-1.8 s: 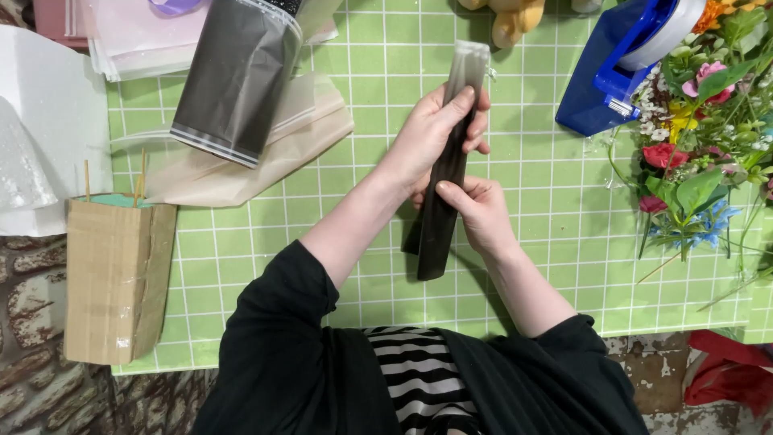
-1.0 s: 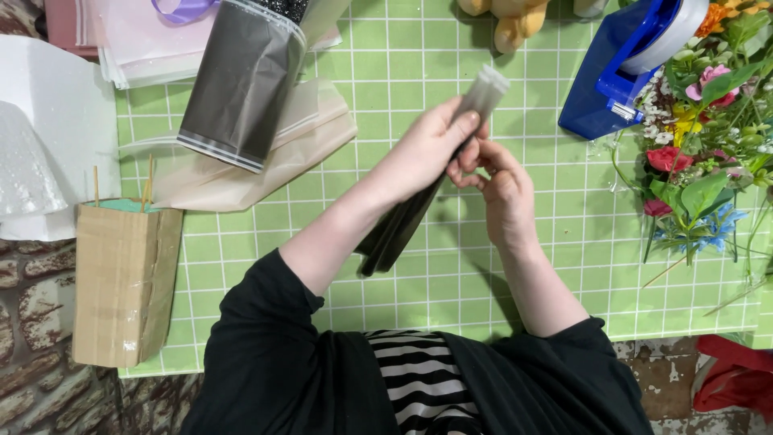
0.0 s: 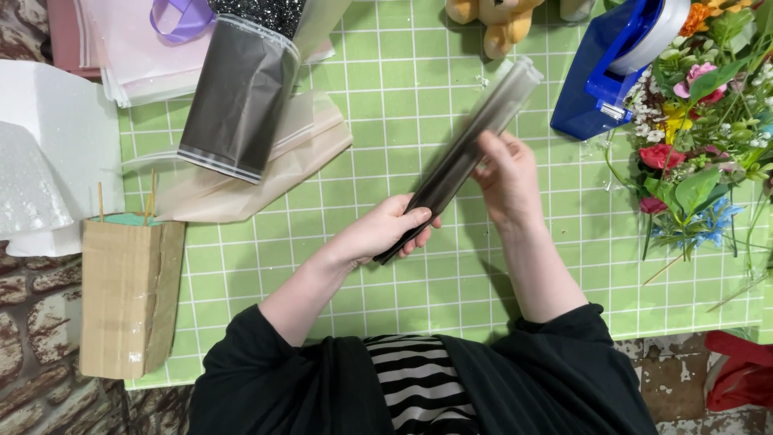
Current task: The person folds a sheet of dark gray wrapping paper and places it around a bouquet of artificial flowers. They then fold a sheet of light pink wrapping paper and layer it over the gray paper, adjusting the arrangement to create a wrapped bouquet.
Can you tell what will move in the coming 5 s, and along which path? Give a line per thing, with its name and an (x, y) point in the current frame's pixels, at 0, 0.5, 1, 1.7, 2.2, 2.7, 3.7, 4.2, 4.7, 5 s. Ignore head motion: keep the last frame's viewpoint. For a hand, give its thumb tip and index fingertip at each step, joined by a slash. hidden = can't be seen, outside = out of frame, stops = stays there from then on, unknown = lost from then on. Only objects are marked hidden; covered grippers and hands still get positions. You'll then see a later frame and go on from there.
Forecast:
dark gray gradient wrapping sheet: (458, 163) (452, 186) (461, 192) (482, 180) (445, 185) (425, 155) (386, 166) (384, 153) (384, 132) (399, 121)
left hand: (429, 211)/(433, 223) (423, 229)/(425, 242) (418, 237)/(423, 251) (425, 259)/(422, 261) (449, 159)/(452, 156) (414, 127)/(420, 128) (352, 89)/(370, 78) (325, 87)/(337, 76) (336, 88)/(369, 77) (398, 105)/(418, 105)
right hand: (479, 128)/(473, 129) (447, 167)/(446, 162) (523, 119)/(508, 127) (530, 123)/(526, 130) (465, 128)/(461, 126) (433, 151)/(438, 141) (391, 199)/(398, 197) (425, 200)/(417, 184) (444, 194)/(436, 169) (447, 191)/(445, 162)

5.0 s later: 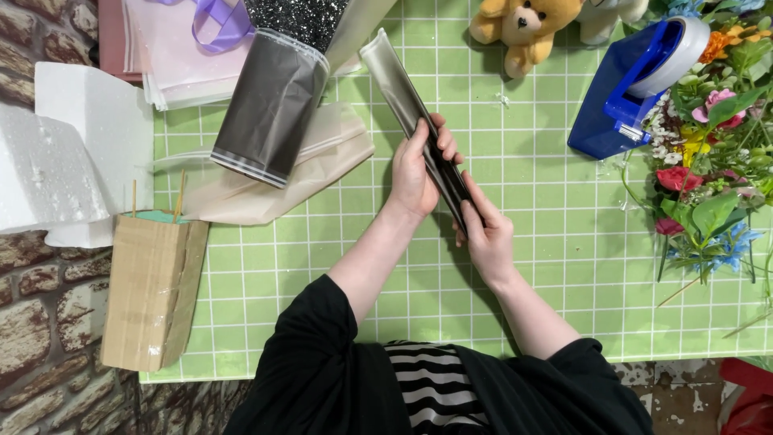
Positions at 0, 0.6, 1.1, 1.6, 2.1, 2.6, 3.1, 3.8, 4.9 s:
dark gray gradient wrapping sheet: (422, 135) (423, 126) (436, 141) (413, 151) (453, 130) (454, 129) (456, 201) (453, 214) (467, 200)
left hand: (422, 120)/(441, 120) (441, 116)/(447, 112) (442, 122)/(458, 131) (381, 50)/(402, 68) (434, 120)/(460, 102) (452, 133)/(465, 127) (456, 193)/(467, 206) (458, 205)/(478, 228) (459, 245)/(472, 216)
right hand: (466, 204)/(465, 176) (465, 212)/(446, 189) (448, 211)/(434, 218) (441, 224)/(428, 229) (456, 207)/(441, 215) (467, 201)/(462, 189) (516, 173)/(490, 156) (518, 148)/(516, 138) (533, 128)/(536, 127)

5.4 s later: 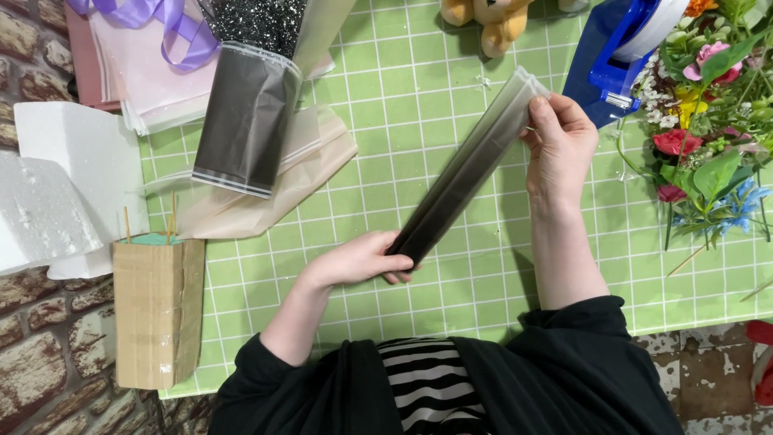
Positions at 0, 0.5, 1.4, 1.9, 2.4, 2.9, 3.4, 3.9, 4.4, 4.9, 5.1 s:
dark gray gradient wrapping sheet: (467, 173) (489, 214) (495, 227) (462, 224) (455, 228) (458, 226) (449, 210) stops
wrapped artificial flower bouquet: (260, 58) (260, 58) (402, 101) (404, 118) (394, 120) stops
left hand: (412, 264)/(422, 248) (220, 87)/(202, 78) (415, 145)/(365, 133) (403, 163)/(366, 140) (421, 185)/(414, 146) (430, 194)/(410, 142) (432, 191)/(416, 136) (430, 192)/(412, 141) (435, 195)/(409, 136) (431, 179)/(412, 136) (425, 175)/(402, 136)
right hand: (534, 98)/(537, 99) (543, 94)/(543, 89) (530, 87)/(534, 85) (446, 115)/(451, 109) (425, 121)/(428, 113) (423, 121)/(427, 112) (419, 102)/(418, 101) (424, 133)/(426, 123) (428, 141)/(427, 121) stops

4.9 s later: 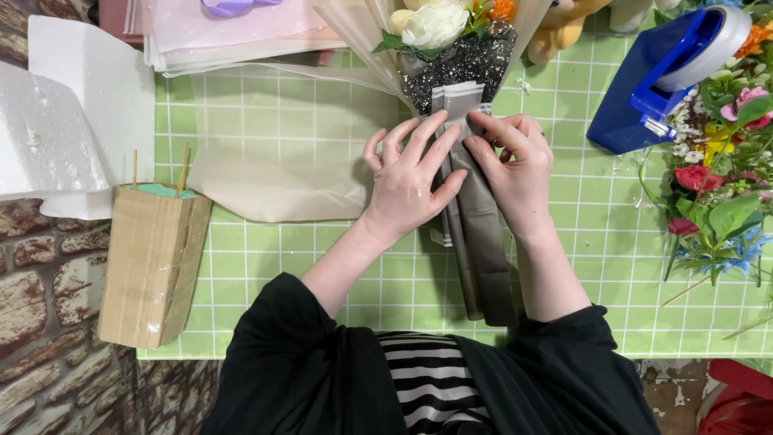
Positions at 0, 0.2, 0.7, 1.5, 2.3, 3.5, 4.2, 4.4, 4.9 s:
dark gray gradient wrapping sheet: (477, 207) (479, 209) (478, 209) (465, 203) (467, 210) (524, 190) (501, 187) (507, 138) (461, 258)
left hand: (470, 173)/(459, 126) (464, 168)/(448, 124) (459, 158)/(452, 121) (455, 164)/(447, 120) (454, 168)/(424, 109) (483, 246)/(504, 206) (487, 227)/(498, 186) (490, 227)/(503, 189) (476, 261)/(477, 194)
right hand: (469, 136)/(476, 113) (466, 138)/(474, 112) (466, 138)/(473, 112) (464, 194)/(463, 153) (466, 164)/(484, 139) (542, 151)/(545, 145) (505, 166)/(506, 153) (504, 168)/(507, 153) (532, 163)/(534, 149)

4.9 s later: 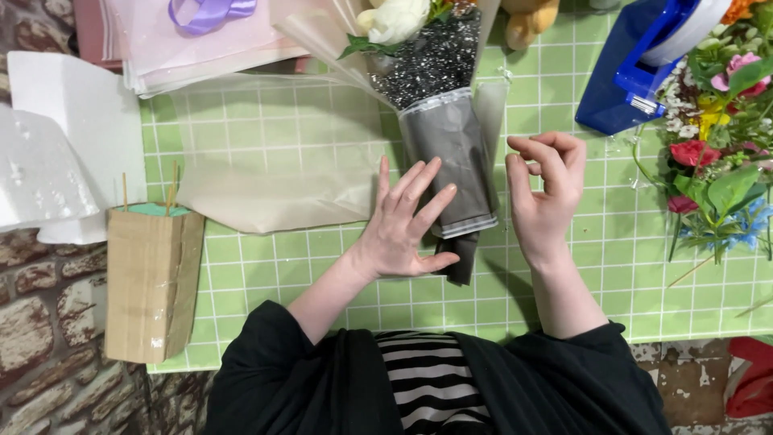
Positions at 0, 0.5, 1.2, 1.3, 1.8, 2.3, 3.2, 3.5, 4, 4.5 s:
translucent light pink wrapping sheet: (280, 156) (289, 156) (312, 186) (313, 196) (356, 243) (438, 113) (327, 244) (334, 238) (351, 202) (355, 206)
left hand: (466, 256)/(458, 189) (345, 220)/(337, 208) (326, 303)/(343, 257) (324, 321)/(335, 264) (277, 255)/(272, 260) (248, 140)/(300, 105) (234, 222)/(242, 223) (242, 224)/(256, 229) (260, 202)/(256, 210) (268, 206)/(251, 215)
right hand: (513, 152)/(513, 138) (356, 250)/(343, 202) (369, 267)/(358, 265) (353, 273)/(346, 279) (413, 232)/(411, 147) (552, 83)/(557, 123) (413, 303)/(383, 295) (419, 269)/(387, 262) (421, 261)/(428, 240) (392, 261)/(390, 243)

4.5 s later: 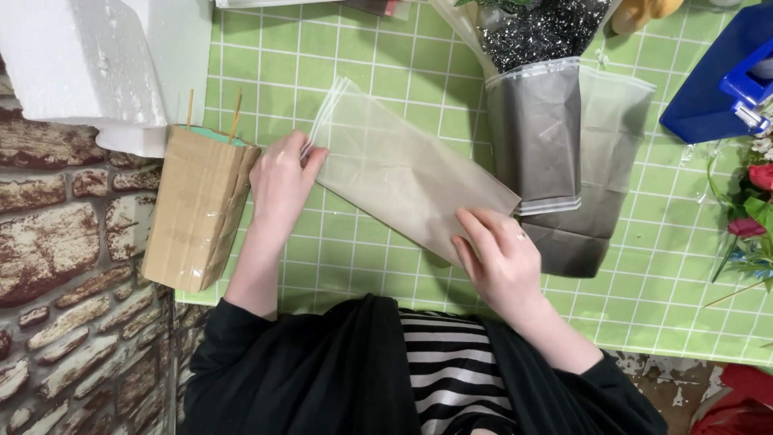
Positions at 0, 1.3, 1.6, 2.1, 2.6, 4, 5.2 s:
translucent light pink wrapping sheet: (405, 173) (398, 180) (398, 180) (398, 182) (396, 186) (405, 180) (399, 215)
left hand: (326, 154)/(307, 160) (332, 162)/(307, 135) (332, 164)/(309, 136) (331, 163)/(309, 136) (330, 165)/(310, 137) (306, 202)/(321, 188) (301, 153)/(306, 165)
right hand: (454, 233)/(460, 214) (466, 202)/(479, 179) (467, 206)/(482, 191) (467, 209)/(481, 185) (468, 204)/(478, 194) (471, 211)/(452, 206) (499, 208)/(529, 156)

